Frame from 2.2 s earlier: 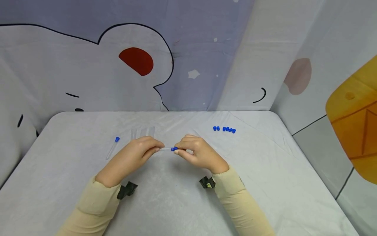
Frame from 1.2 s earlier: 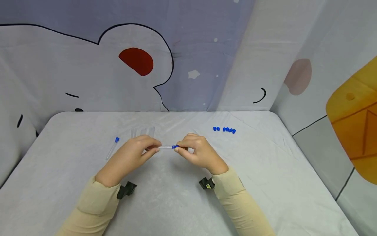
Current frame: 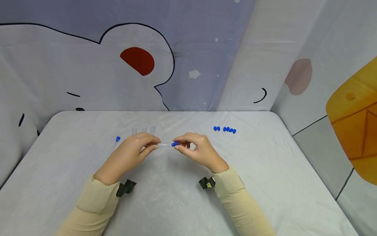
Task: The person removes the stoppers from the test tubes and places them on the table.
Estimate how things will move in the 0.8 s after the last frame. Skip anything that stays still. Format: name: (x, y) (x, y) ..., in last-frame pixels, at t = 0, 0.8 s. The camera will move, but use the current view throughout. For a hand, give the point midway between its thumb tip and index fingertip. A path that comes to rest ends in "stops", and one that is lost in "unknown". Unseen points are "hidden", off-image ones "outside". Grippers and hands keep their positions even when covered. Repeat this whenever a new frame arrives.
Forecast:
blue stopper: (175, 144) (180, 138)
right hand: (173, 145) (178, 138)

